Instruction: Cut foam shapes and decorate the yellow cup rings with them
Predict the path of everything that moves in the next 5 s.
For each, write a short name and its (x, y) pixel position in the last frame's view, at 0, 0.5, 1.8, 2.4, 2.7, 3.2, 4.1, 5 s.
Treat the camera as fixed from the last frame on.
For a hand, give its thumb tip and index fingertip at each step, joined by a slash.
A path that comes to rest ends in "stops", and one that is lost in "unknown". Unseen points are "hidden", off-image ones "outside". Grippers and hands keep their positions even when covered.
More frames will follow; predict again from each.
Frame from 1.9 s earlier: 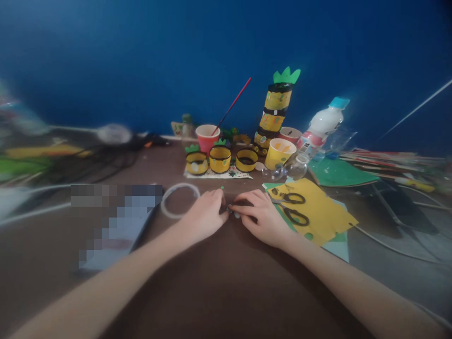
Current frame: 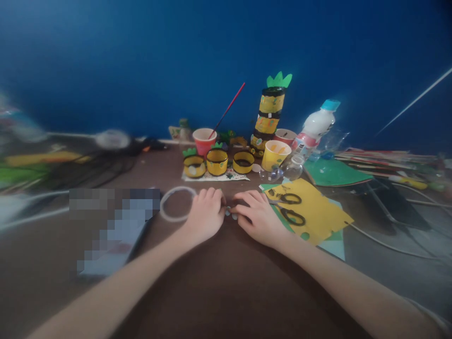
small light blue foam oval: (227, 212) hidden (234, 209) (235, 209) (240, 206) (242, 205) hidden hidden
small light blue foam oval: (234, 217) (234, 217) (234, 217) (234, 217) (234, 217) (234, 217) (234, 217) (237, 207)
left hand: (222, 206)/(223, 206) (222, 204)/(222, 205) (213, 202)/(222, 195) (219, 206)/(226, 204) (218, 206)/(226, 201) (234, 218)/(234, 212) (220, 208)/(227, 205) (235, 212)/(235, 215)
right hand: (240, 213)/(232, 216) (240, 214)/(229, 212) (242, 208)/(240, 208) (242, 207)/(237, 205) (245, 206)/(239, 205) (250, 204)/(242, 204) (241, 215)/(234, 210) (245, 206)/(243, 206)

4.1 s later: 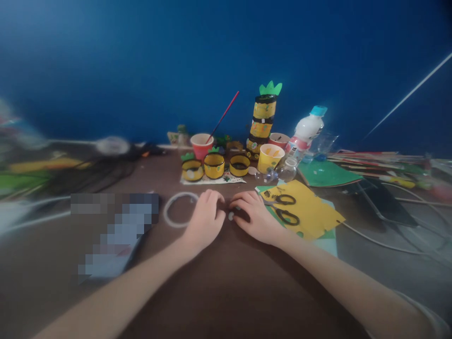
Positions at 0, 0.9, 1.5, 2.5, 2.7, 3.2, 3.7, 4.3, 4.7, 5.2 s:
small light blue foam oval: (231, 217) (234, 209) hidden (233, 205) (233, 204) (218, 190) (210, 187) stops
small white tape backing strip: hidden hidden hidden (240, 199) (253, 185) (255, 187) hidden hidden hidden hidden
left hand: (218, 210)/(224, 207) (231, 213)/(231, 216) (231, 212)/(230, 216) (230, 209)/(229, 215) (230, 208)/(229, 214) (216, 195)/(219, 198) (209, 190)/(213, 194) stops
right hand: (237, 216)/(231, 212) (240, 207)/(239, 207) (237, 211)/(234, 213) (247, 199)/(243, 201) (258, 185)/(254, 188) (259, 186)/(259, 188) (255, 192)/(257, 199) (224, 201)/(212, 194) (231, 193)/(216, 181) (221, 202)/(216, 203)

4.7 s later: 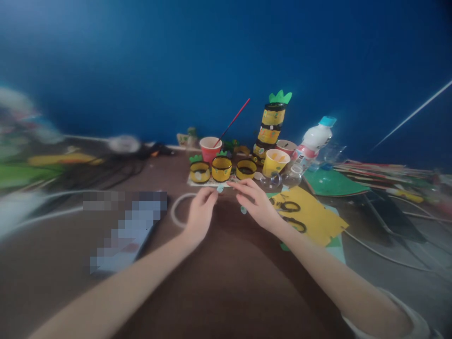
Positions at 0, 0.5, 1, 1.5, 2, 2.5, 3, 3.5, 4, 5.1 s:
small light blue foam oval: (220, 189) (217, 189) (218, 189) (225, 192) (228, 196) (228, 196) (228, 196) (229, 196) (229, 196) (232, 205)
left hand: (216, 193)/(221, 196) (215, 191)/(219, 195) (215, 192)/(220, 196) (221, 195)/(223, 200) (224, 198)/(226, 204) (224, 198)/(227, 204) (224, 197)/(228, 203) (225, 198)/(227, 204) (224, 198)/(228, 203) (219, 200)/(224, 197)
right hand: (239, 196)/(226, 183) (228, 205)/(224, 205) (227, 207)/(226, 208) (234, 190)/(235, 190) (232, 193)/(232, 193) (231, 194)/(233, 194) (231, 195)/(233, 194) (231, 196)/(235, 191) (237, 195)/(235, 189) (237, 203)/(229, 200)

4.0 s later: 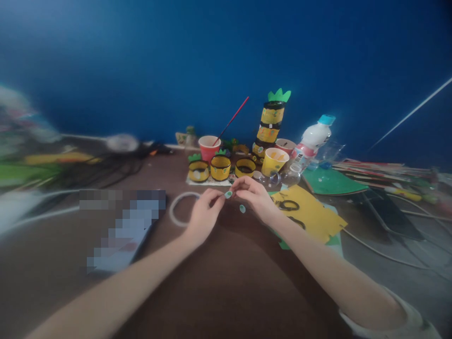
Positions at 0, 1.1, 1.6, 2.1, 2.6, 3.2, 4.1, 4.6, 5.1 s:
yellow foam sheet: (307, 214) (307, 214) (307, 214) (307, 214) (307, 214) (307, 222) stops
small light blue foam oval: (228, 195) (231, 204) stops
left hand: (223, 197)/(227, 202) (217, 199)/(222, 196) (216, 201)/(223, 196) (217, 202)/(224, 196) (222, 208)/(235, 205) (221, 205)/(233, 200) (230, 213)/(243, 214) (229, 211)/(241, 212) (226, 208)/(237, 207)
right hand: (236, 193)/(234, 188) (236, 202)/(228, 199) (235, 200)/(227, 200) (239, 201)/(229, 200) (249, 185)/(244, 182) (300, 222)/(282, 207) (288, 211)/(276, 202) (282, 213)/(277, 208) (279, 213)/(277, 206)

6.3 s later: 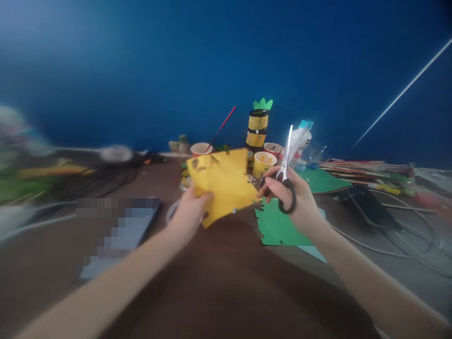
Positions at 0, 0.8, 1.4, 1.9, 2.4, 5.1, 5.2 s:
black-handled scissors: (285, 172) (245, 201) (248, 200) (246, 200) (242, 206) hidden hidden
yellow foam sheet: (222, 186) (208, 170) (209, 171) (209, 168) (210, 165) (261, 260) (260, 241)
left hand: (216, 193)/(213, 182) (203, 181)/(203, 181) (208, 183)/(208, 180) (206, 182)/(204, 179) (204, 176)/(207, 171) (241, 226)/(251, 230) (236, 220)/(246, 209)
right hand: (267, 180)/(266, 178) (234, 209)/(236, 213) (237, 206)/(238, 212) (235, 207)/(239, 214) (234, 216)/(239, 220) unknown

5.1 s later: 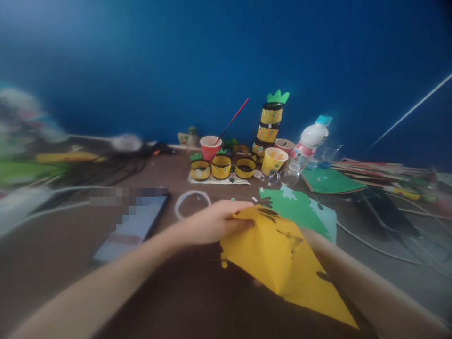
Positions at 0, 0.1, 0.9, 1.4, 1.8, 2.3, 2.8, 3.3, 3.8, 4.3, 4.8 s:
black-handled scissors: hidden hidden (250, 218) (267, 206) (267, 215) (259, 216) (259, 215) (260, 216) stops
yellow foam sheet: (279, 256) (277, 237) (253, 188) (253, 197) (294, 206) (280, 209) (280, 202) (284, 203) (283, 206) stops
left hand: (254, 221)/(263, 225) (248, 214)/(259, 204) (225, 175)/(225, 166) (222, 169)/(224, 169) (249, 195)/(252, 193) (255, 202)/(238, 192) (253, 203)/(251, 186) (247, 196)/(248, 186) (248, 200)/(250, 189) stops

